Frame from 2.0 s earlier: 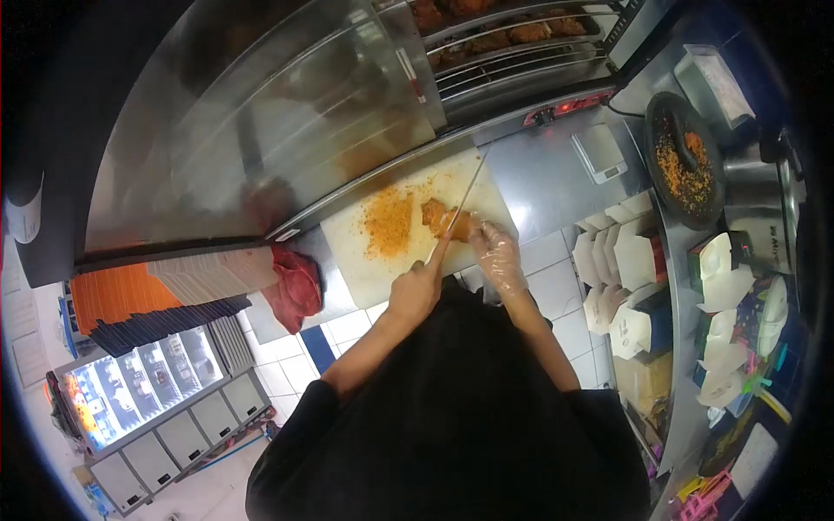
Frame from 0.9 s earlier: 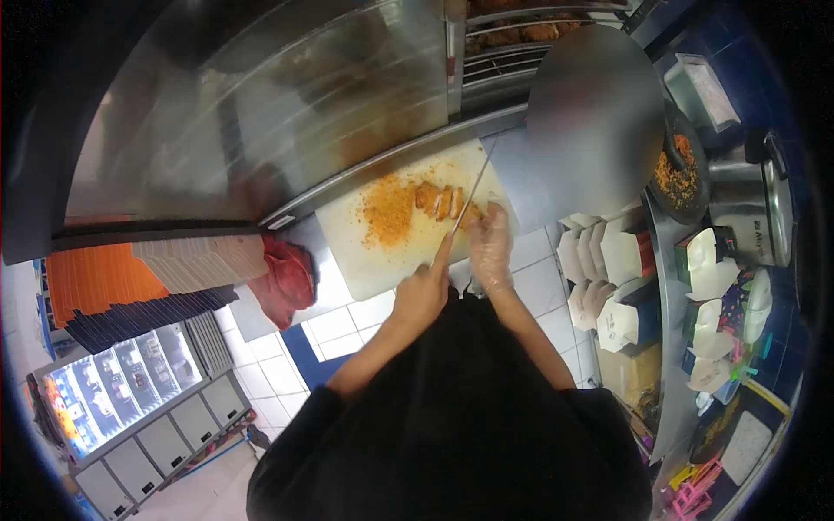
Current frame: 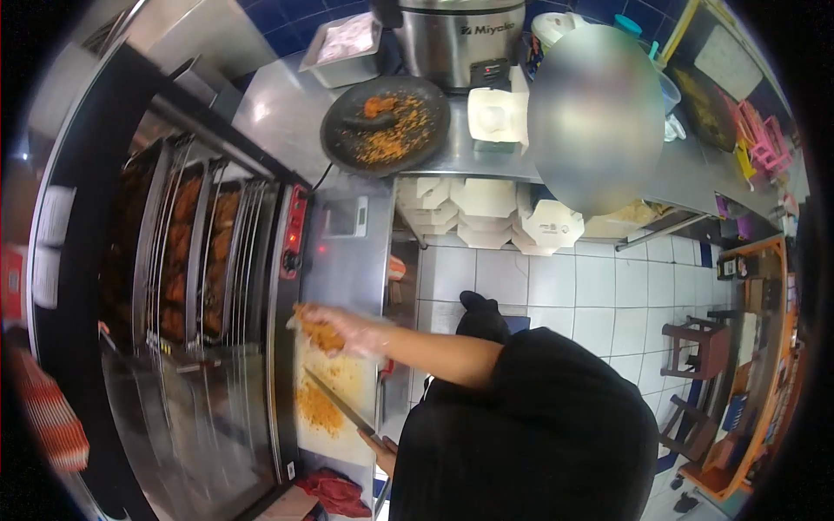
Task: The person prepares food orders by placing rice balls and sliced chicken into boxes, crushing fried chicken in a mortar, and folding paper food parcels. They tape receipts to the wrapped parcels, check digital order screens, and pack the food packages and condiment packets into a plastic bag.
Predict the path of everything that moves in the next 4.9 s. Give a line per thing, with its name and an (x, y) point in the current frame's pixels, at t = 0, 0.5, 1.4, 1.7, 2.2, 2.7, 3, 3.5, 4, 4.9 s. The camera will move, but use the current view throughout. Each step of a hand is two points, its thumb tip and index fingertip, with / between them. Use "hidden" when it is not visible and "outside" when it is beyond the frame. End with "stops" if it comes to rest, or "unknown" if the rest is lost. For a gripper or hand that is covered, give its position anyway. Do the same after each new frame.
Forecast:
fried chicken piece: hidden hidden hidden (248, 243) (252, 238) (247, 214) (350, 126) (394, 137) stops
left hand: (383, 439)/(352, 434) (385, 428)/(356, 420) (344, 417)/(313, 422) (326, 398)/(303, 397) (311, 354)/(289, 353) (307, 328)/(287, 320) (335, 236)/(324, 226) (360, 179)/(354, 173) (334, 174)/(332, 172) (364, 119)/(353, 114)
right hand: (308, 313)/(297, 321) (624, 103)/(622, 101) (245, 223)/(234, 221) (238, 239)/(230, 242) (244, 238)/(228, 229) (219, 217)/(221, 206) (340, 128)/(335, 119) (370, 107)/(374, 97) (386, 90)/(391, 86) (411, 113)/(405, 105)

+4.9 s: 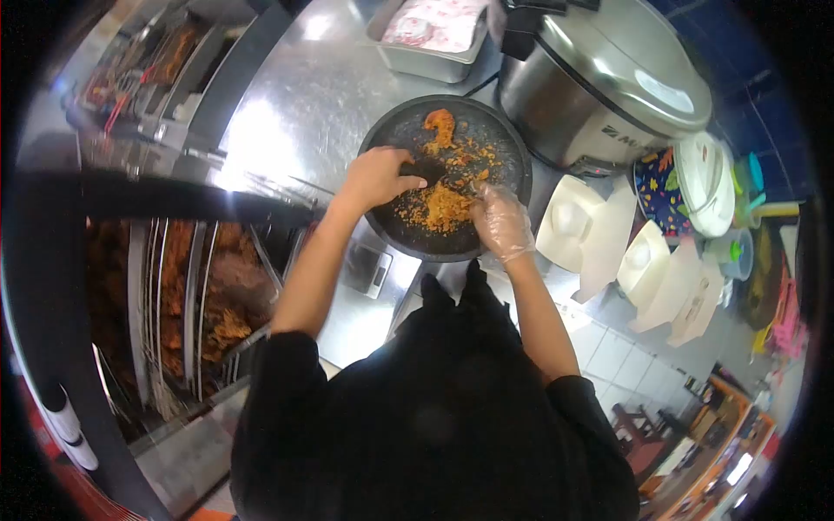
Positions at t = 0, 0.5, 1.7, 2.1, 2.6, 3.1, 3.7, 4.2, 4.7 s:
fried chicken piece: (444, 206) (444, 206) (447, 204) (446, 197) (453, 207) (564, 234) (550, 242) (558, 249) (558, 249)
dark stone pestle: (422, 169) (436, 158) (363, 181) (351, 228) (358, 229) (444, 196) (441, 168) stops
left hand: (419, 188)/(408, 166) (459, 147)/(457, 154) (351, 152)/(351, 158) (340, 201)/(340, 210) (356, 200)/(358, 210) (420, 174)/(425, 174) (377, 253)/(363, 243) (365, 193)/(341, 178) (454, 301)/(450, 290)
right hand: (482, 205)/(480, 184) (491, 200)/(492, 179) (408, 211)/(438, 176) (439, 205)/(448, 190) (446, 219)/(445, 199) (552, 241)/(559, 216) (536, 261)/(541, 240) (513, 288)/(517, 269) (512, 347)/(517, 331)

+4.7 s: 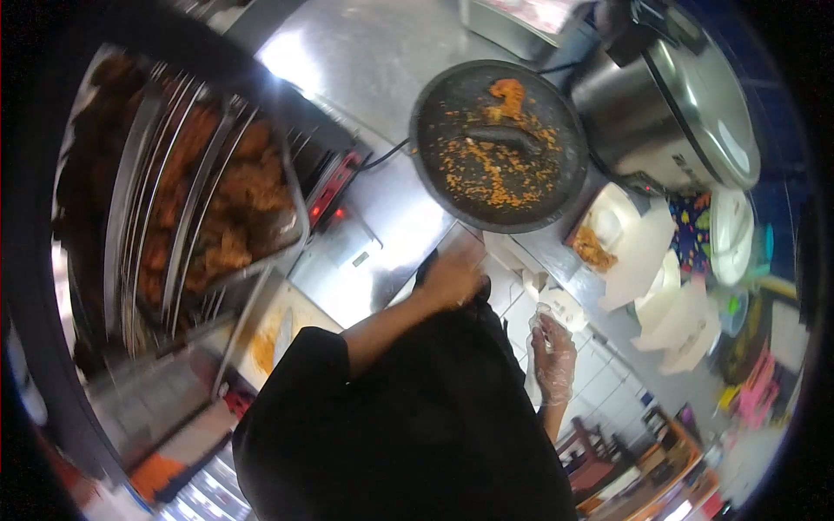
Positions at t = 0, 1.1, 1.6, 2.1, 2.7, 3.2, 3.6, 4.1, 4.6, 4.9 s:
fried chicken piece: (224, 250) (224, 250) (224, 250) (224, 250) (224, 250) (224, 250) (226, 258) (240, 251) (550, 186) (582, 185)
left hand: (477, 274)/(475, 261) (326, 268)/(308, 256) (371, 340)/(370, 324) (316, 280)/(288, 284) (331, 332)/(321, 321) (310, 343)/(290, 324) (294, 340)/(280, 322) (350, 310)/(347, 292) (485, 141)/(486, 120) (511, 136)/(497, 119)
right hand: (536, 334)/(542, 319) (374, 326)/(370, 314) (295, 256)/(306, 227) (316, 287)/(327, 265) (286, 258)/(301, 222) (222, 305)/(211, 269) (241, 270)/(229, 249) (275, 263)/(261, 229) (526, 202)/(530, 173) (555, 199)/(553, 180)

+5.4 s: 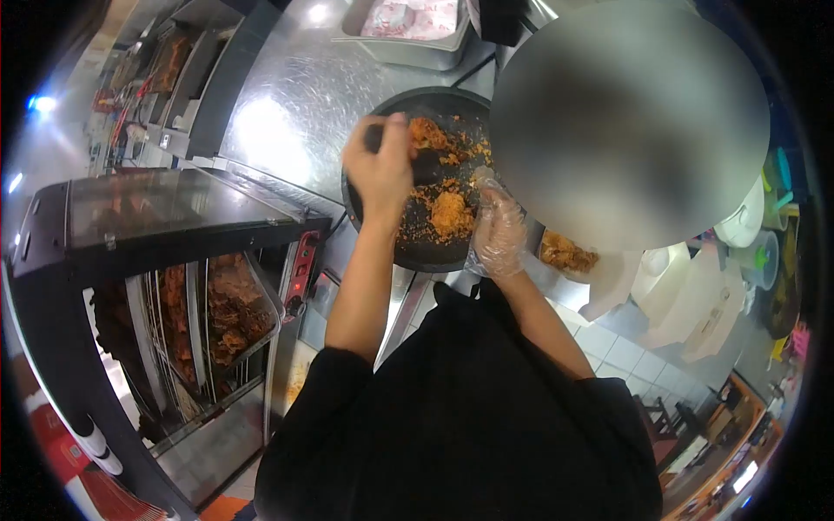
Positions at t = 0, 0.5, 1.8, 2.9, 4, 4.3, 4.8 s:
fried chicken piece: (450, 214) (450, 214) (450, 214) (447, 246) (569, 272) (740, 384) hidden
dark stone pestle: (401, 156) (447, 176) (402, 167) (391, 178) (381, 188) (399, 195) (415, 195)
left hand: (403, 120)/(406, 129) (457, 166)/(451, 170) (425, 156)/(416, 156) (394, 160)/(393, 169) (376, 163)/(386, 165) (377, 178)/(362, 167) (401, 302)/(387, 282)
right hand: (489, 207)/(486, 187) (487, 201)/(486, 180) (487, 207)/(487, 188) (474, 200)/(479, 179) (539, 189)/(506, 196) (709, 293)/(699, 269) (641, 245)/(642, 244)

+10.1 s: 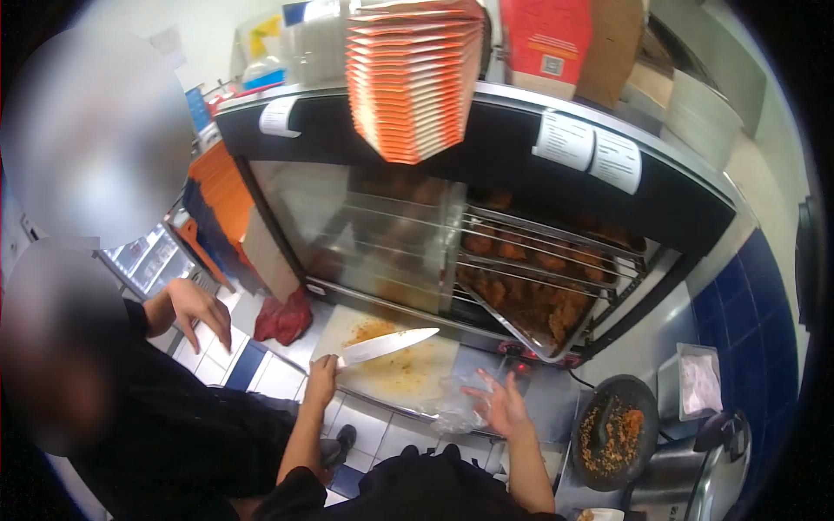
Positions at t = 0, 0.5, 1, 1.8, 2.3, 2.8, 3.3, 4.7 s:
white paper receipt: (615, 160) (615, 160) (615, 160) (615, 160) (617, 164) (487, 492) outside outside
white paper receipt: (564, 139) (564, 139) (564, 139) (564, 139) (564, 139) (561, 137) outside outside
left hand: (338, 367)/(339, 355) (344, 371)/(344, 361) (335, 360)/(361, 349) (395, 420)/(381, 391) (413, 417)/(417, 397) (545, 148)/(505, 128) outside unknown
right hand: (514, 372)/(477, 370) (471, 343)/(457, 352) (365, 395)/(366, 365) (380, 366)/(354, 342) (633, 154)/(667, 141) (492, 498)/(500, 488) outside unknown

